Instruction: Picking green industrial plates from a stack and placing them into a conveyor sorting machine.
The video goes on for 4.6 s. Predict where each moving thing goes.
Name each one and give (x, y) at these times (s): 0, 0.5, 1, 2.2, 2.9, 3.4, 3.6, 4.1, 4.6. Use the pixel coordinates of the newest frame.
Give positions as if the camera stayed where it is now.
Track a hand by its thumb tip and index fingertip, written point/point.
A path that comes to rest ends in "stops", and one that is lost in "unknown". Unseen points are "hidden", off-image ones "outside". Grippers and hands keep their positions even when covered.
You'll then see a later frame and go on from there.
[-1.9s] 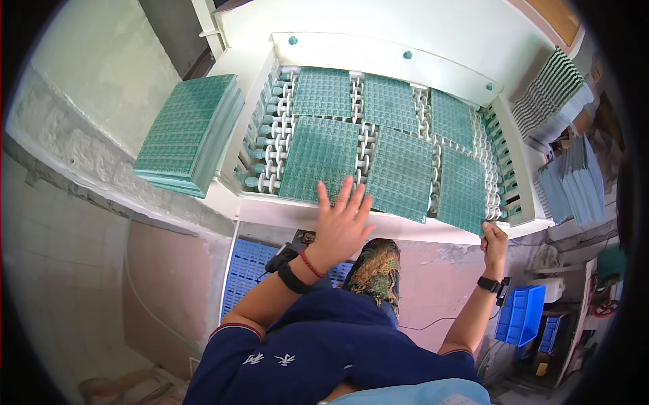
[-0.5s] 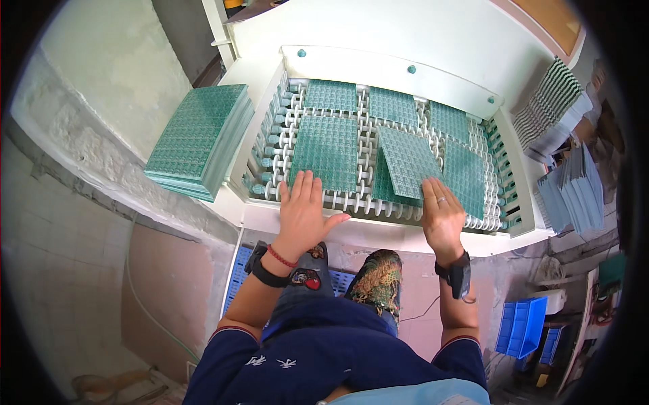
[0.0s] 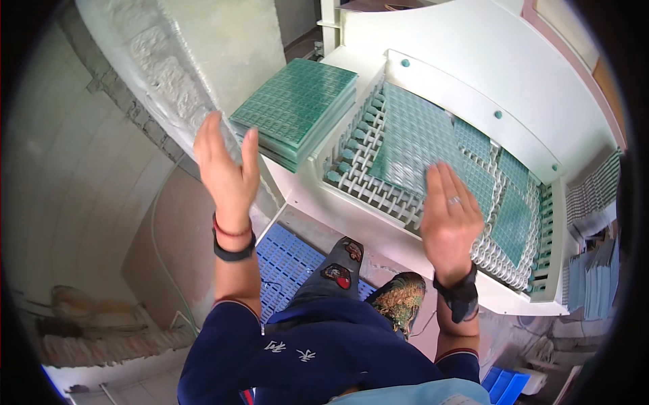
teal patterned plate: (416, 140) (295, 102) (324, 115) (424, 234) (479, 247) (515, 267) (523, 274) (432, 231) (395, 214)
teal patterned plate: hidden hidden hidden (416, 228) (397, 192) (405, 184) (407, 179) (425, 130) (425, 130)
teal patterned plate: hidden hidden hidden (425, 229) (463, 228) (482, 167) stops
teal patterned plate: hidden hidden hidden (421, 233) (475, 240) (507, 247) (514, 242) (514, 242) (514, 230)
teal patterned plate: hidden hidden hidden hidden hidden hidden hidden (449, 231) (415, 213)
left hand: (253, 132)/(217, 115) (244, 111)/(240, 108) (291, 168)/(271, 145) (375, 249)/(381, 247) (357, 208)/(359, 206) (382, 235)/(388, 208) (385, 228)/(391, 199) (393, 255)/(399, 250) (351, 234)/(360, 231)
right hand: (439, 194)/(437, 169) (297, 141)/(318, 119) (363, 122)/(355, 129) (434, 274)/(438, 269) (485, 280)/(482, 279) (522, 293)/(518, 295) (525, 308)/(522, 305) (444, 272)/(446, 267) (498, 262)/(519, 255)

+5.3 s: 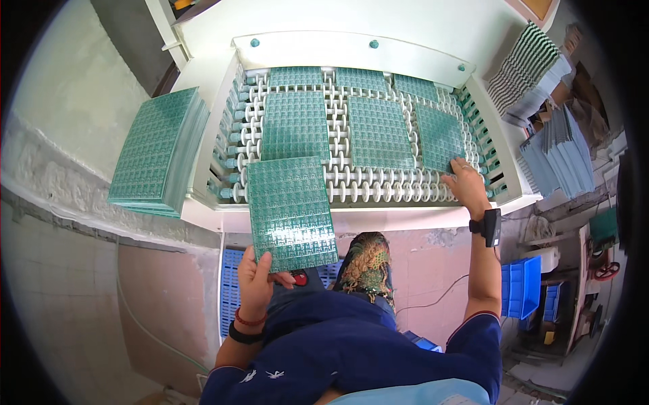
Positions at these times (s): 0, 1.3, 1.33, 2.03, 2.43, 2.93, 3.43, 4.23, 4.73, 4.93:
teal patterned plate: (292, 214) (388, 194) (387, 193) (379, 178) (344, 127) stops
teal patterned plate: (440, 138) (416, 117) stops
teal patterned plate: (292, 214) (297, 204) (296, 205) (284, 117) stops
teal patterned plate: hidden hidden hidden hidden (146, 154) (155, 149) (264, 201) (442, 145) (394, 148) (394, 148)
teal patterned plate: hidden hidden hidden hidden hidden (133, 167) (256, 207) (292, 196) (286, 214) (284, 219)
left hand: (266, 253)/(275, 247) (268, 235)/(278, 228) (267, 234)/(278, 227) (239, 233)/(245, 226) (110, 211)/(98, 205) (145, 208)/(128, 200) (248, 256)/(276, 236) (271, 245)/(280, 234) (271, 258)/(281, 248) (277, 258)/(286, 248)
right hand: (445, 176)/(456, 164) (404, 242)/(403, 235) (403, 241)/(402, 234) (393, 230)/(396, 220) (328, 214)/(329, 208) (190, 155)/(207, 165) (338, 210)/(338, 220) (474, 167)/(469, 170) (442, 154)/(447, 148) (356, 154)/(361, 139)

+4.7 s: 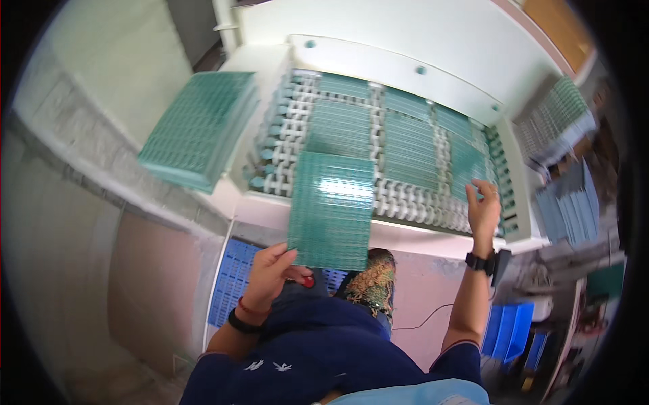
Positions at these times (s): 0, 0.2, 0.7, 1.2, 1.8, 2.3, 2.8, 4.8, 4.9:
teal patterned plate: (332, 210) (328, 214) (271, 228) (290, 232) (307, 215) (346, 185) (347, 118) stops
teal patterned plate: (195, 122) (195, 122) (195, 118) (197, 118) (333, 124) (421, 194) (409, 135) stops
left hand: (295, 252)/(305, 245) (300, 253)/(310, 246) (268, 260)/(278, 255) (281, 254)/(290, 249) (288, 248)/(297, 241) (301, 212)/(310, 213) (149, 205)/(138, 190) (293, 250)/(311, 251) (294, 251)/(312, 251)
right hand: (470, 188)/(476, 183) (401, 170)/(407, 157) (216, 150)/(245, 130) (210, 154)/(241, 137) (399, 175)/(392, 172) (446, 239)/(442, 239) (467, 238)/(462, 237) (472, 211)/(480, 208) (464, 211)/(471, 208)

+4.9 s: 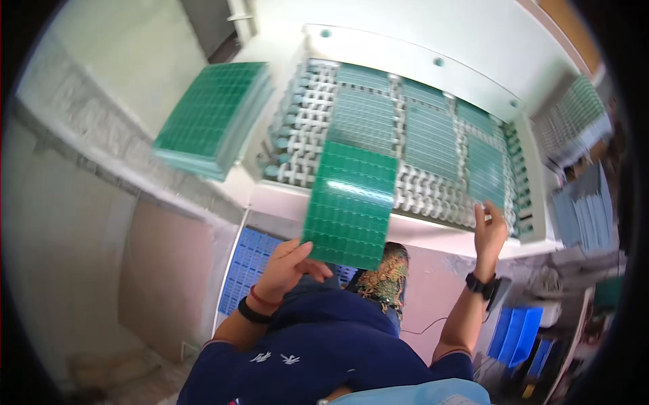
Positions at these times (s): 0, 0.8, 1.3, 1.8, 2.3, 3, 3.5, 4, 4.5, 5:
green grid plate: (351, 205) (284, 222) (320, 213) (352, 186) (364, 114) stops
green grid plate: (209, 108) (216, 106) (291, 103) (434, 200) (430, 112) stops
green grid plate: hidden hidden (232, 109) (232, 109) (232, 109) (271, 130) (364, 196) (495, 181) (480, 137) (480, 137)
green grid plate: hidden hidden hidden hidden hidden (265, 132) (361, 197) (366, 198) (373, 209) (364, 215)
green grid plate: hidden hidden hidden hidden hidden (264, 131) (363, 196) (347, 197) (367, 213) (371, 216)
left hand: (305, 243)/(323, 244) (277, 248)/(293, 246) (299, 245)/(317, 245) (311, 214)/(328, 217) (207, 214)/(195, 197) (243, 220)/(213, 191) (334, 244)/(348, 229) (312, 241)/(325, 228) (325, 252)/(335, 242) (330, 251)/(338, 245)
right hand: (478, 207)/(486, 204) (233, 138)/(253, 130) (358, 129)/(353, 138) (459, 248)/(454, 251) (476, 239)/(470, 237) (339, 140)/(336, 149) (407, 239)/(413, 231) (513, 218)/(508, 219) (427, 244)/(426, 242) (393, 265)/(390, 270)

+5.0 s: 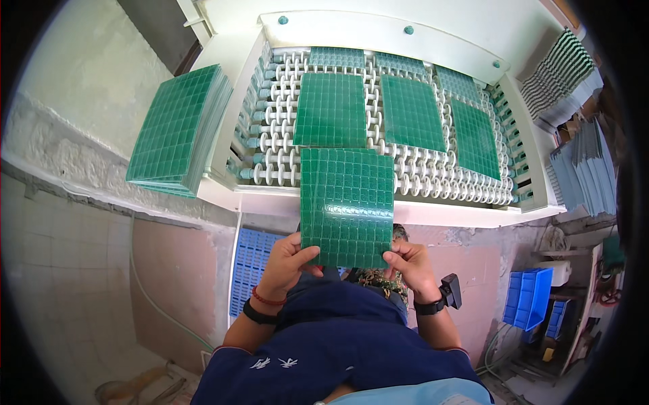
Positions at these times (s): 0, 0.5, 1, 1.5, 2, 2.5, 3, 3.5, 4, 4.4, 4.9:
green grid plate: (343, 208) (333, 198) (335, 186) (330, 108) stops
green grid plate: (350, 208) (411, 201) (418, 187) (395, 170) stops
green grid plate: (173, 124) (173, 124) (173, 124) (173, 124) (169, 130) (207, 142) (339, 182) (475, 156) (479, 150) (465, 138) (465, 138)
green grid plate: hidden hidden hidden hidden hidden (174, 166) (324, 193) (326, 195) (339, 220) (332, 214) (336, 208)
green grid plate: hidden hidden hidden hidden hidden (204, 146) (330, 187) (321, 192) (336, 214) (338, 212) (336, 208)
green grid plate: hidden hidden hidden hidden hidden (182, 159) (321, 199) (326, 194) (340, 219) (332, 214) (329, 208)
left hand: (316, 248)/(324, 240) (297, 229)/(310, 225) (296, 214)/(309, 210) (201, 219)/(194, 206) (151, 178)/(131, 173) (174, 242)/(154, 218) (304, 228)/(319, 210) (293, 232)/(301, 219) (285, 242)/(309, 239) (294, 234)/(319, 235) (309, 237)/(323, 236)
right hand: (386, 251)/(384, 257) (446, 240)/(438, 248) (451, 225)/(442, 232) (475, 224)/(467, 224) (247, 176)/(255, 169) (266, 147)/(274, 165) (391, 214)/(392, 217) (497, 191)/(492, 196) (478, 181)/(492, 172) (421, 243)/(420, 237) (388, 257)/(387, 260)

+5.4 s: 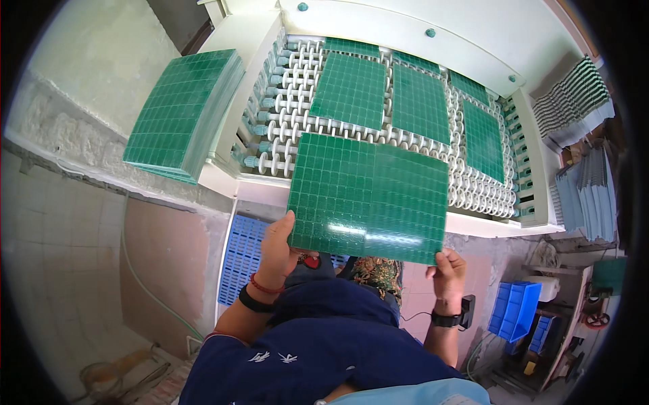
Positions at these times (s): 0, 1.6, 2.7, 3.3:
green grid plate: (331, 194) (329, 143) stops
green grid plate: (404, 204) (427, 153) stops
green grid plate: (408, 205) (493, 193) stops
bunch of green grid plates: (180, 109) (180, 109) (187, 120) (231, 179)
left hand: (288, 214)/(311, 216) (181, 214)/(182, 202) (149, 192)/(141, 179) (186, 237)/(196, 207)
right hand: (439, 253)/(434, 251) (513, 252)/(509, 248) (234, 140)/(241, 151) (542, 384)/(541, 362)

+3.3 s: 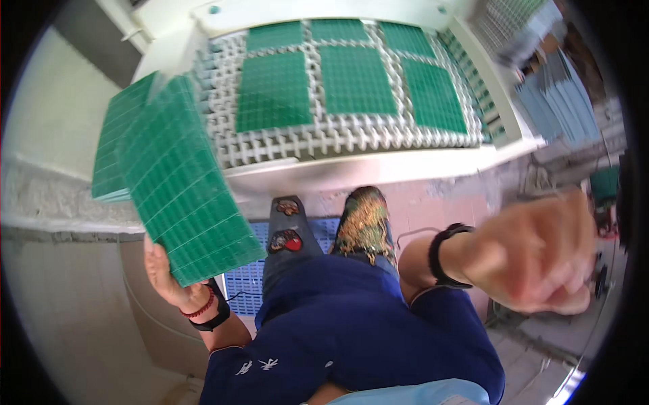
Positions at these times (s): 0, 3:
bunch of green grid plates: (186, 184) (283, 170)
left hand: (155, 246)/(159, 217) (248, 201)/(255, 182)
right hand: (565, 307)/(554, 278) (544, 344)/(536, 354)

